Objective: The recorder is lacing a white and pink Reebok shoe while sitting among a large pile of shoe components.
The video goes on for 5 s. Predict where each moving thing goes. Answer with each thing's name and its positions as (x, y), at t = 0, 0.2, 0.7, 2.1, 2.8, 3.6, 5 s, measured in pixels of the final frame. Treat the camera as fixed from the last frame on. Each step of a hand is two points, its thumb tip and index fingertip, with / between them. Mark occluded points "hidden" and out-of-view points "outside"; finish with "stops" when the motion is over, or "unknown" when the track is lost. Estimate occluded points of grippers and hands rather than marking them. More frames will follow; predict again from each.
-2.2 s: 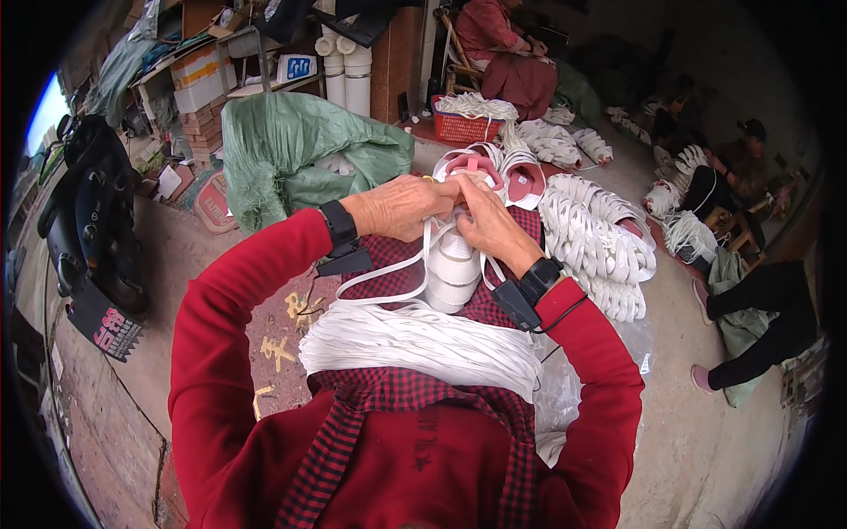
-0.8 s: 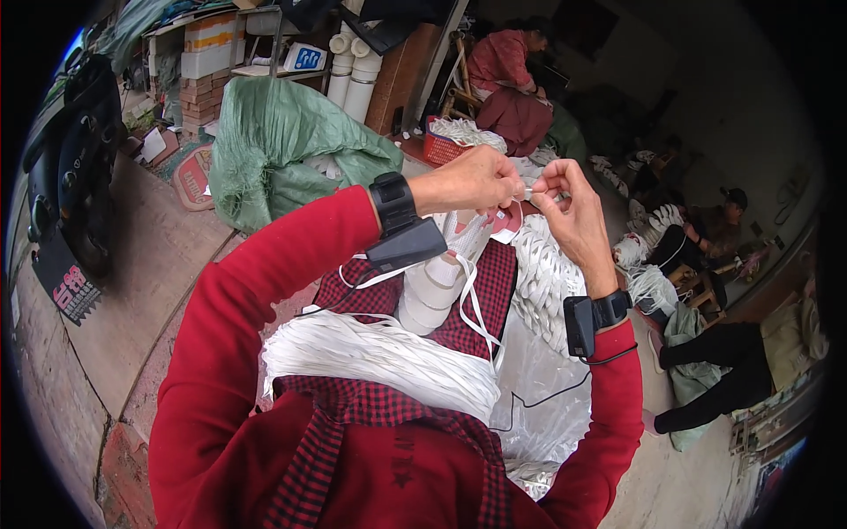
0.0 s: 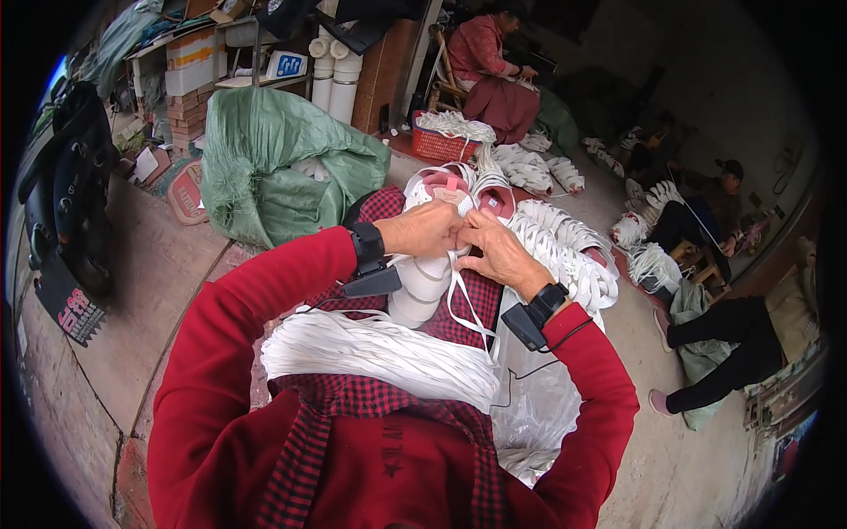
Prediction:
white and pink shoe upper: (431, 262) (425, 264) (419, 248) (422, 257) (430, 257) (422, 255) (431, 249)
white flat shoelace: (454, 271) (451, 274) (444, 268) (454, 254) (458, 241) (439, 228) (436, 178)
left hand: (449, 247)/(447, 242) (438, 246)/(446, 245) (439, 243)/(431, 237) (475, 197)/(490, 146) (453, 182)/(456, 185) (432, 181)/(440, 196) outside
right hand: (459, 268)/(462, 246) (453, 267)/(459, 249) (443, 257)/(450, 237) (481, 195)/(480, 185) outside (394, 314)/(396, 277) (455, 264)/(465, 269)

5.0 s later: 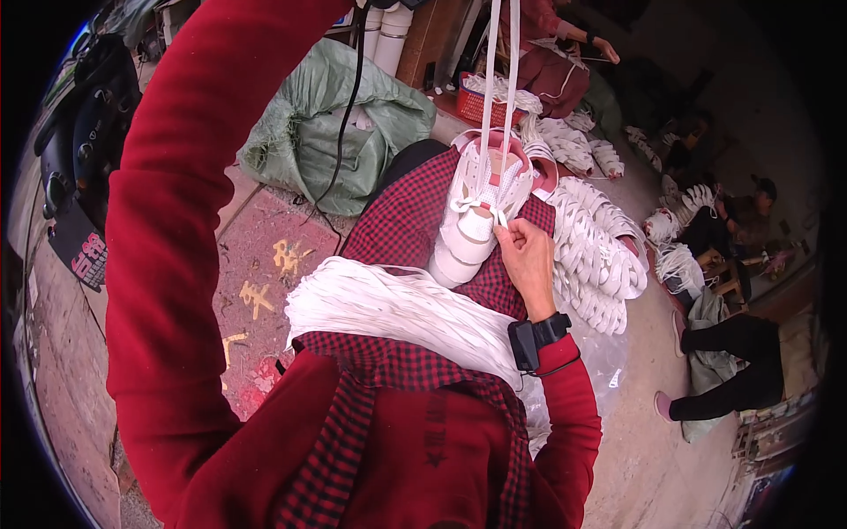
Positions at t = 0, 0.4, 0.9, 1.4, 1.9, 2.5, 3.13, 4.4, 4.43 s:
white flat shoelace: (496, 139) (499, 138) (510, 137) (490, 191) (485, 192) (484, 193) (488, 194) (483, 183) (483, 181)
left hand: outside outside outside (458, 169)/(469, 156) (442, 208)/(455, 197) (443, 189)/(452, 181) (443, 218)/(457, 199) (468, 262)/(489, 237) (466, 263)/(487, 238)
right hand: (499, 230)/(508, 236) (518, 225)/(519, 212) (532, 173)/(547, 146) (531, 149)/(527, 158) (523, 146)/(517, 157) (501, 136)/(497, 150) (501, 135)/(494, 153) (489, 116)/(488, 129) (488, 114)/(487, 125)

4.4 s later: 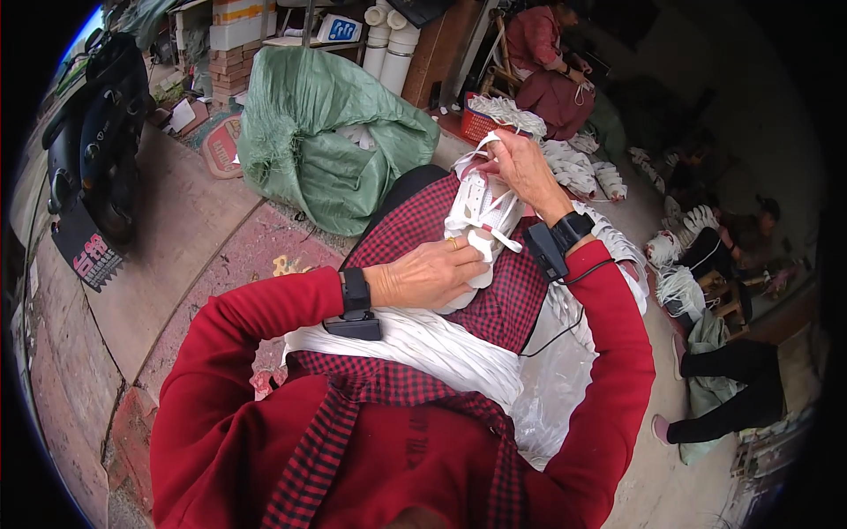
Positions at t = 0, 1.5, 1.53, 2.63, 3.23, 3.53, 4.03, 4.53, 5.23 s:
white flat shoelace: (484, 209) (520, 141) (530, 143) (512, 182) (502, 157) (567, 187) (478, 219) (488, 230) (484, 224)
left hand: (463, 291)/(486, 267) (474, 277)/(484, 268) (474, 268)/(483, 260) (461, 224)/(461, 221) (488, 232)/(496, 219) (490, 240)/(493, 252) (329, 127)/(333, 133) (474, 216)/(458, 207) (345, 142)/(350, 136)
right hand: (492, 141)/(491, 152) (517, 53)/(510, 76) (533, 58)/(523, 81) (572, 125)/(535, 143) (576, 132)/(545, 149) (645, 131)/(622, 127) (601, 283)/(594, 291) (512, 222)/(525, 241) (582, 262)/(579, 256)

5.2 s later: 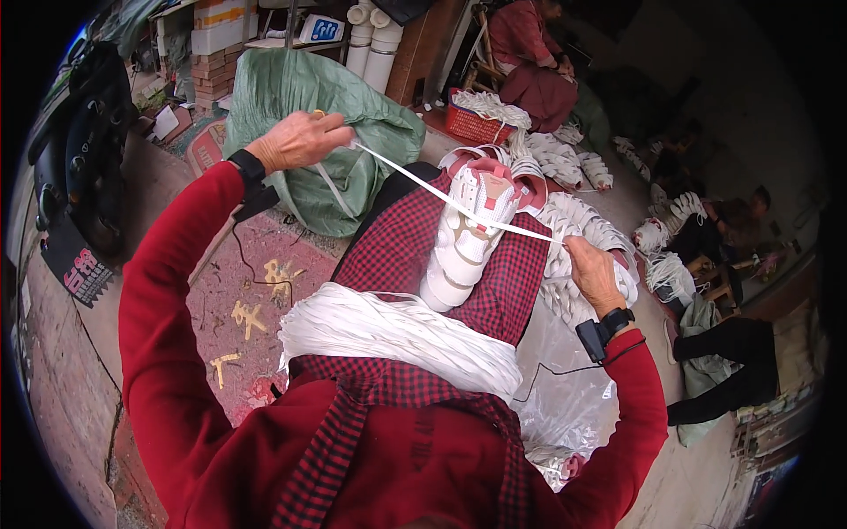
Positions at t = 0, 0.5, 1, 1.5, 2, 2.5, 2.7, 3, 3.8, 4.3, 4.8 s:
white flat shoelace: (474, 218) (475, 222) (481, 226) (480, 226) (480, 229) (478, 229) (475, 232) (466, 235) (483, 228) (485, 234) (483, 235)
left hand: (332, 143)/(337, 137) (110, 81)/(115, 62) (341, 122)/(350, 109) (450, 200)/(456, 198) (457, 205)/(456, 200) (459, 210)/(458, 207) (453, 207)/(454, 201) (455, 199)/(463, 198) (453, 216)/(468, 204) (485, 216)/(481, 215) (485, 227)/(488, 224)
right hand: (571, 252)/(569, 245) (723, 341)/(724, 336) (589, 261)/(590, 254) (504, 229)/(507, 229) (524, 222)/(522, 200) (482, 209)/(475, 184) (478, 209)/(469, 177) (472, 211)/(467, 174) (569, 190)/(573, 179) (517, 225)/(515, 197) (503, 235)/(508, 214)

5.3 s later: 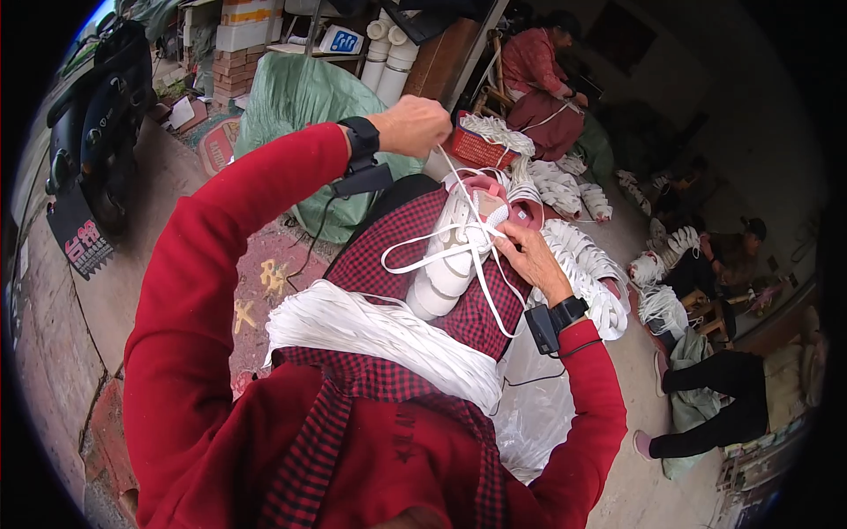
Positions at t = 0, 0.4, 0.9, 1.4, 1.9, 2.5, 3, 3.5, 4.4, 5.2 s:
white flat shoelace: (470, 235) (464, 233) (476, 234) (463, 228) (466, 236) (467, 231) (501, 238) (476, 232) (472, 226) (469, 229)
left hand: (429, 139)/(428, 137) (338, 145)/(352, 128) (446, 225)/(453, 215) (382, 159)/(366, 163) (442, 245)/(429, 226) (450, 234)/(446, 228) (455, 213)/(461, 206) (460, 226)/(450, 221) (339, 105)/(349, 99) (253, 77)/(262, 61)
right hand: (499, 238)/(502, 240) (521, 244)/(517, 224) (503, 258)/(512, 255) (494, 243)/(502, 238) (496, 224)/(499, 218) (499, 217)/(502, 209) (655, 284)/(657, 280) (491, 225)/(500, 238) (621, 265)/(618, 257) (619, 299)/(621, 293)

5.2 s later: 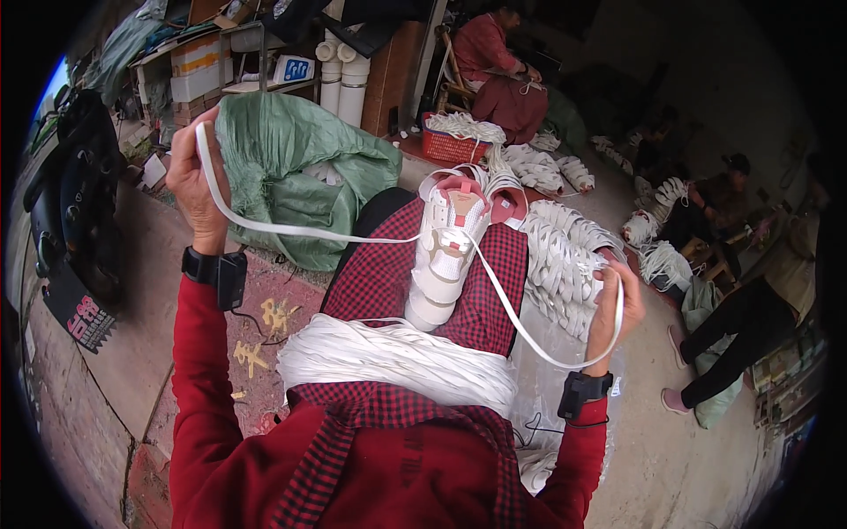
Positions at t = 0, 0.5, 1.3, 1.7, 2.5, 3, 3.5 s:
left hand: (214, 127)/(219, 110) (428, 213)/(429, 211) (428, 217)/(428, 217) (434, 219)/(432, 219) (439, 215)/(449, 187) (437, 225)/(452, 201) (441, 221)/(446, 204)
right hand: (618, 273)/(619, 265) (491, 230)/(493, 232) (488, 233)/(491, 234) (498, 232)/(491, 214) (461, 218)/(457, 190) (459, 215)/(467, 195) (457, 214)/(461, 192)

